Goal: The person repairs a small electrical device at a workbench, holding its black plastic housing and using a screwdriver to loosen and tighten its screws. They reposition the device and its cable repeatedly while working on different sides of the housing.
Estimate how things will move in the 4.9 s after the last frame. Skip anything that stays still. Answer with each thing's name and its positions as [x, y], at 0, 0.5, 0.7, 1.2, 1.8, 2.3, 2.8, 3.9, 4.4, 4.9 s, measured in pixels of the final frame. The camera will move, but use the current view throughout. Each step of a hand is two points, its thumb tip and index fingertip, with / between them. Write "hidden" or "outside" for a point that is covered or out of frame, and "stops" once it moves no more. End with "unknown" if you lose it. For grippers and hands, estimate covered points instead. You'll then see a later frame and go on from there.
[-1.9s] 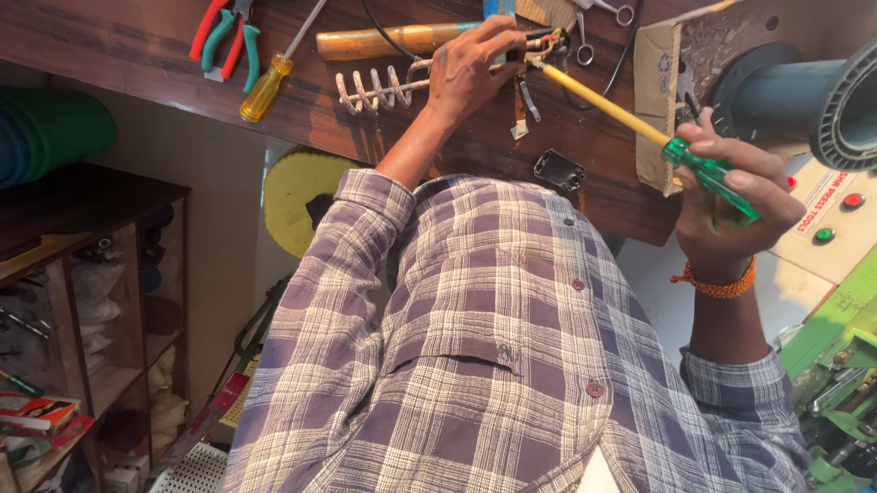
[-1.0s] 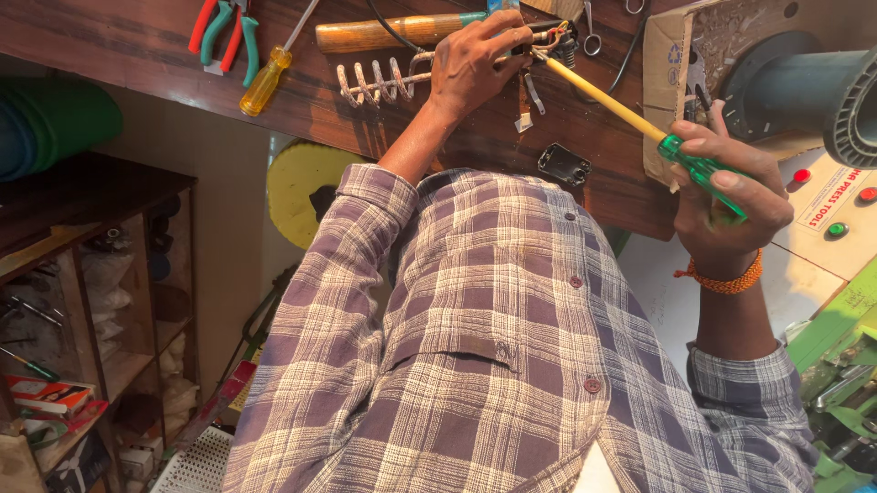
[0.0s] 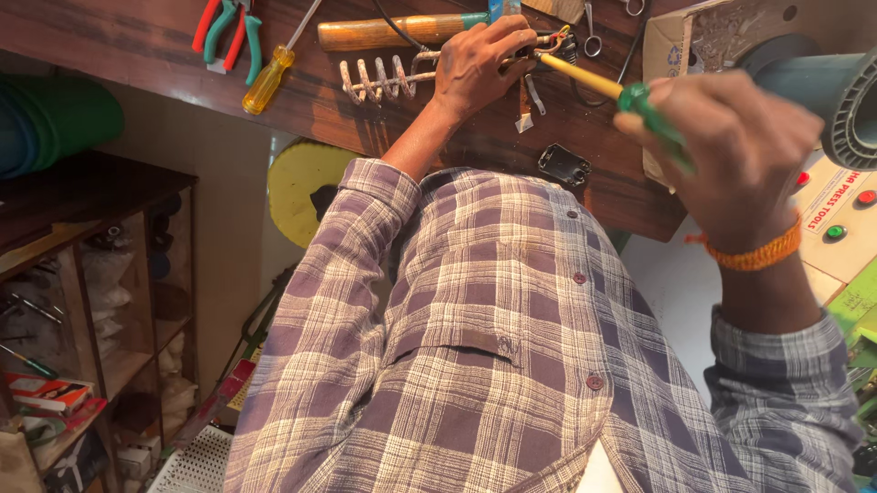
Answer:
green-handled screwdriver with yellow shaft: [617, 92] [636, 18] [640, 20] [627, 61] [590, 26] [585, 25] [591, 24] [574, 18] [585, 21] [664, 23]
immersion heater with black housing and cable: [462, 63] [462, 64] [460, 64] [456, 65] [439, 50] stops
left hand: [530, 66]/[530, 39] [530, 65]/[531, 37] [528, 75]/[535, 47] [515, 86]/[538, 49] [504, 55]/[502, 7] [511, 49]/[497, 23] [506, 52]/[502, 13] [511, 47]/[501, 25] [512, 46]/[503, 20] [511, 46]/[508, 14]
right hand: [632, 114]/[676, 94] [682, 43]/outside [679, 40]/outside [649, 78]/[695, 38] [622, 55]/[650, 3] [630, 64]/[657, 12] [637, 72]/[668, 18] [620, 44]/outside [650, 39]/outside [723, 38]/[741, 10]

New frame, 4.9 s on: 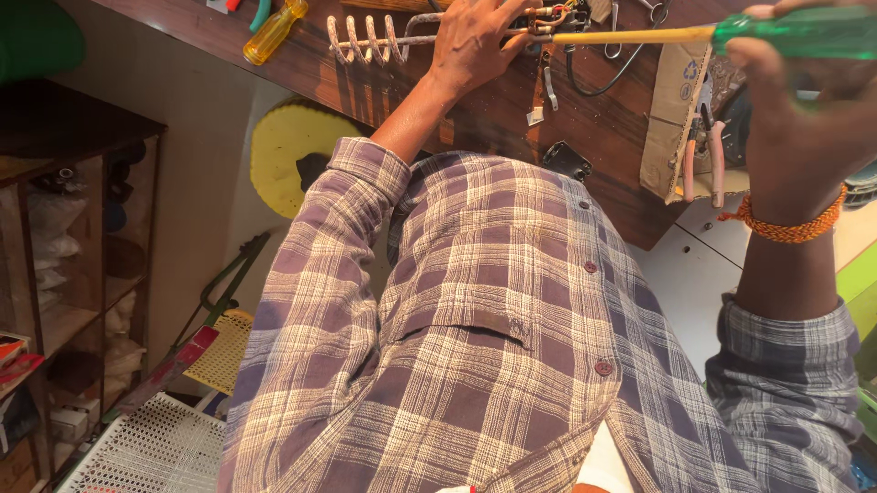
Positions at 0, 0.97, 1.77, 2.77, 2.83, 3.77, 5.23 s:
green-handled screwdriver with yellow shaft: [696, 34] [677, 70] [631, 56] [615, 13] [619, 5] [602, 25] [610, 8]
right hand: [750, 58]/[772, 33] [716, 96]/[793, 87] [660, 98]/[702, 81] [648, 51]/[690, 1] [656, 50]/outside [649, 65]/[689, 23] [632, 34]/outside

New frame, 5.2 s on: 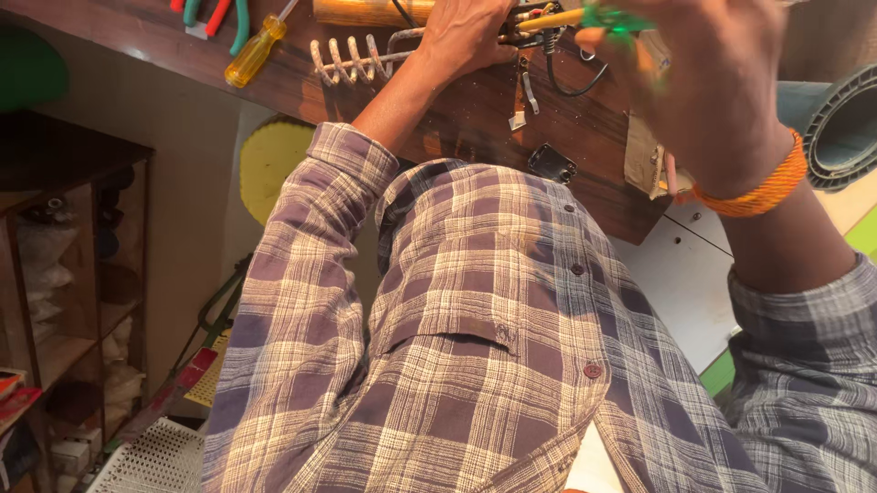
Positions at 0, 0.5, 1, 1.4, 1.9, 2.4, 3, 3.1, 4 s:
green-handled screwdriver with yellow shaft: [578, 16] [571, 24] [721, 59] [671, 150] [605, 164] [616, 159] [608, 187] [615, 190] [663, 81]
right hand: [602, 40]/[627, 3] [594, 60]/[617, 27] [751, 99]/[775, 78] [633, 136]/[638, 129] [579, 145]/[584, 137] [590, 134]/[593, 136] [589, 177]/[608, 152] [597, 181]/[616, 161] [676, 105]/[784, 101]

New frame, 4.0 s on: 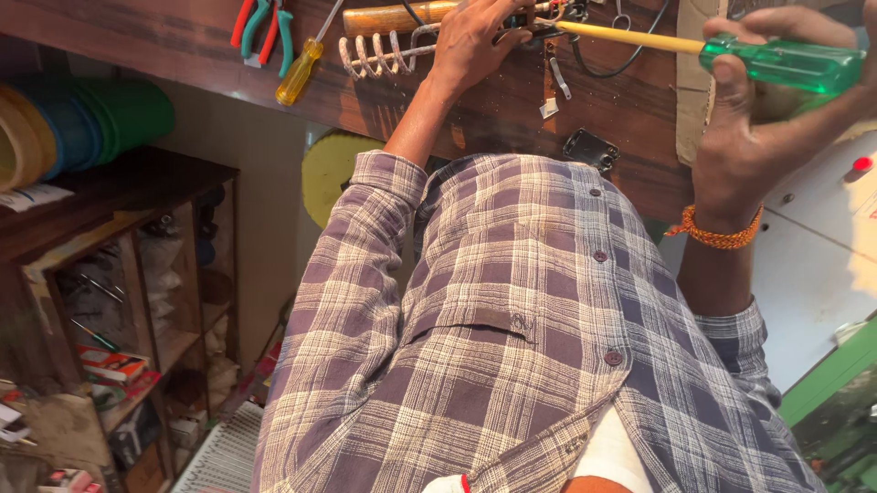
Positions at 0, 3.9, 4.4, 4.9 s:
green-handled screwdriver with yellow shaft: [696, 47] [603, 5] outside [786, 138]
right hand: [717, 71]/[845, 49] [609, 15]/outside [670, 2]/outside outside

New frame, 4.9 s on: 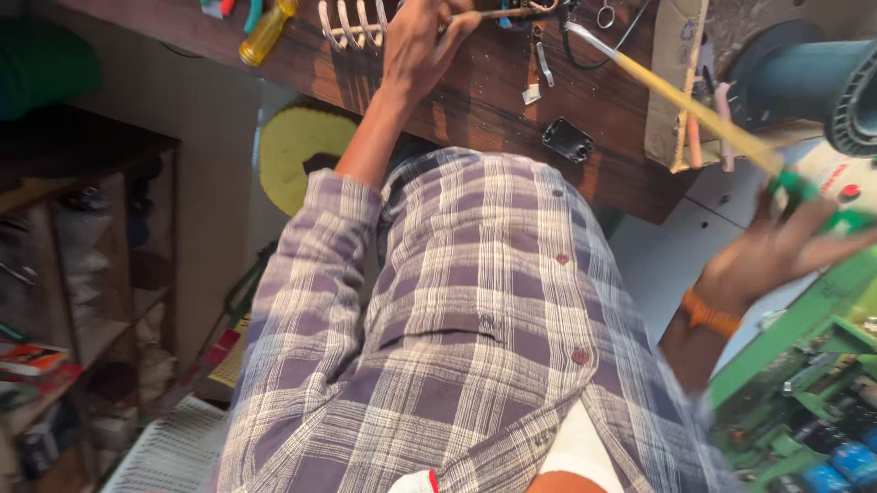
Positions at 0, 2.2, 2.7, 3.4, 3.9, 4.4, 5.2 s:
green-handled screwdriver with yellow shaft: [740, 140] [609, 93] stops
immersion heater with black housing and cable: [445, 14] [437, 2] [441, 11] [469, 29] [464, 27] [470, 24] [462, 38]

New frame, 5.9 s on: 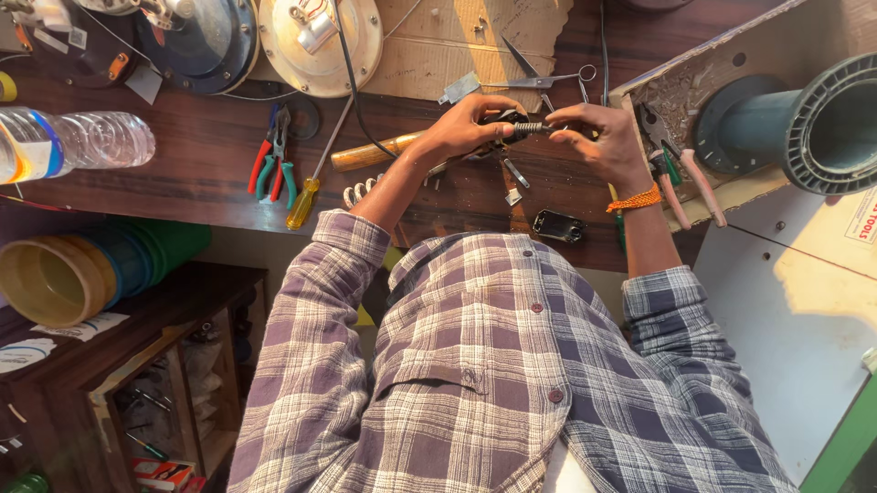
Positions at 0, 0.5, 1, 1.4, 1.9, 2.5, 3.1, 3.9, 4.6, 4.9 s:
left hand: [516, 131]/[526, 119] [508, 121]/[516, 113] [489, 88]/[515, 103] [499, 110]/[519, 92] [517, 112]/[536, 93] [523, 123]/[536, 95] [513, 130]/[532, 105] [502, 129]/[514, 106] [502, 137]/[510, 108] [490, 150]/[513, 104]
right hand: [552, 139]/[552, 119] [535, 119]/[536, 106] [522, 131]/[526, 109] [525, 133]/[533, 119] [545, 123]/[534, 106] [552, 140]/[562, 124] [558, 144]/[562, 128] [552, 143]/[553, 129] [534, 145]/[543, 129] [533, 142]/[541, 126]

